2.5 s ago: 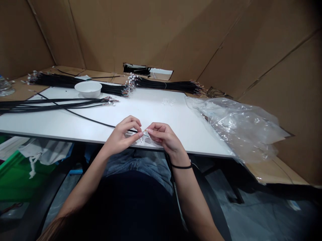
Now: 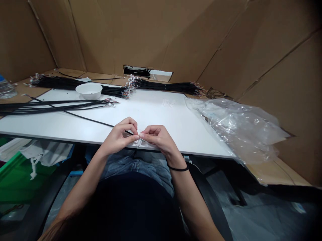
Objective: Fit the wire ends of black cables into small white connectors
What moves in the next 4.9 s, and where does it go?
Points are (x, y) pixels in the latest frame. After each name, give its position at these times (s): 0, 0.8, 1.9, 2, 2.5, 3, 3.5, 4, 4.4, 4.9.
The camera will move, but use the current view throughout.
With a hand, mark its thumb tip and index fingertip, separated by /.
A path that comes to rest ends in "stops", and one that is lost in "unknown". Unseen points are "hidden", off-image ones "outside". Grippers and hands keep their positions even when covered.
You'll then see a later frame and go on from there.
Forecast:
small white connector: (140, 134) (142, 133) (143, 131) (143, 131) (144, 129) (146, 129) (144, 130) hidden hidden hidden
left hand: (142, 136)/(137, 139) (143, 137)/(139, 138) (141, 136)/(141, 137) (141, 136)/(140, 137) (140, 129)/(142, 130) (142, 134)/(144, 133) (143, 133)/(143, 135) (141, 130)/(139, 133) (139, 128)/(137, 130) (135, 133)/(138, 125)
right hand: (138, 136)/(143, 138) (141, 134)/(143, 137) (143, 131)/(144, 134) (143, 131)/(145, 134) (144, 128)/(147, 130) (145, 128)/(147, 130) (143, 130)/(145, 132) (144, 132)/(145, 131) (142, 136)/(145, 137) (143, 133)/(145, 136)

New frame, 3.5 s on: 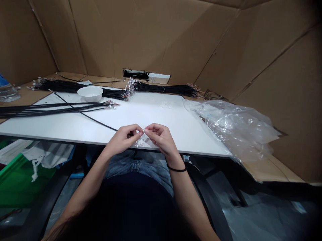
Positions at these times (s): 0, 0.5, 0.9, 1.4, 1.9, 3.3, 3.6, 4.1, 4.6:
left hand: (143, 133)/(143, 136) (141, 130)/(139, 133) (139, 128)/(137, 130) (135, 133)/(139, 126) (138, 132)/(138, 125) stops
right hand: (143, 130)/(145, 132) (144, 132)/(145, 131) (142, 135)/(145, 137) (143, 133)/(145, 136) (143, 132)/(145, 135) (141, 134)/(142, 135) (143, 135)/(140, 137) (147, 134)/(147, 137) (145, 134)/(147, 138)

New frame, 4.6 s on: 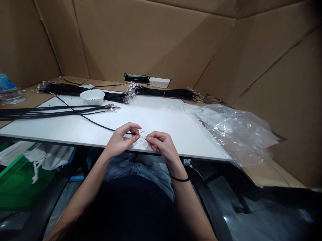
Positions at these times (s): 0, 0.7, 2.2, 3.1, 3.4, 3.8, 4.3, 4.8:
left hand: (140, 135)/(141, 129) (143, 138)/(142, 131) (138, 143)/(143, 134) (139, 139)/(141, 140) (139, 139)/(142, 140) (140, 141)/(143, 140) (142, 136)/(140, 144) (141, 141)/(141, 143)
right hand: (145, 137)/(147, 141) (143, 137)/(144, 141) (141, 142)/(142, 146) (143, 143)/(142, 144) (141, 141)/(142, 144) (143, 138)/(144, 144) (142, 139)/(144, 145) (144, 134)/(146, 142)

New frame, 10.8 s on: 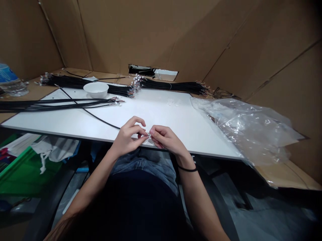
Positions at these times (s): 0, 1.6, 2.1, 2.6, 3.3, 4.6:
black cable with exposed wire ends: (96, 117) (98, 117) (98, 116) (97, 115) (101, 113) (102, 117)

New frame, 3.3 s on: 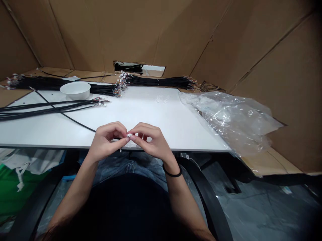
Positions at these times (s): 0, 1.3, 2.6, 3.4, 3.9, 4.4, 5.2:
right hand: (130, 137)/(128, 139) (134, 131)/(138, 138) (133, 134)/(138, 139) (133, 133)/(139, 138) (132, 134)/(138, 139) stops

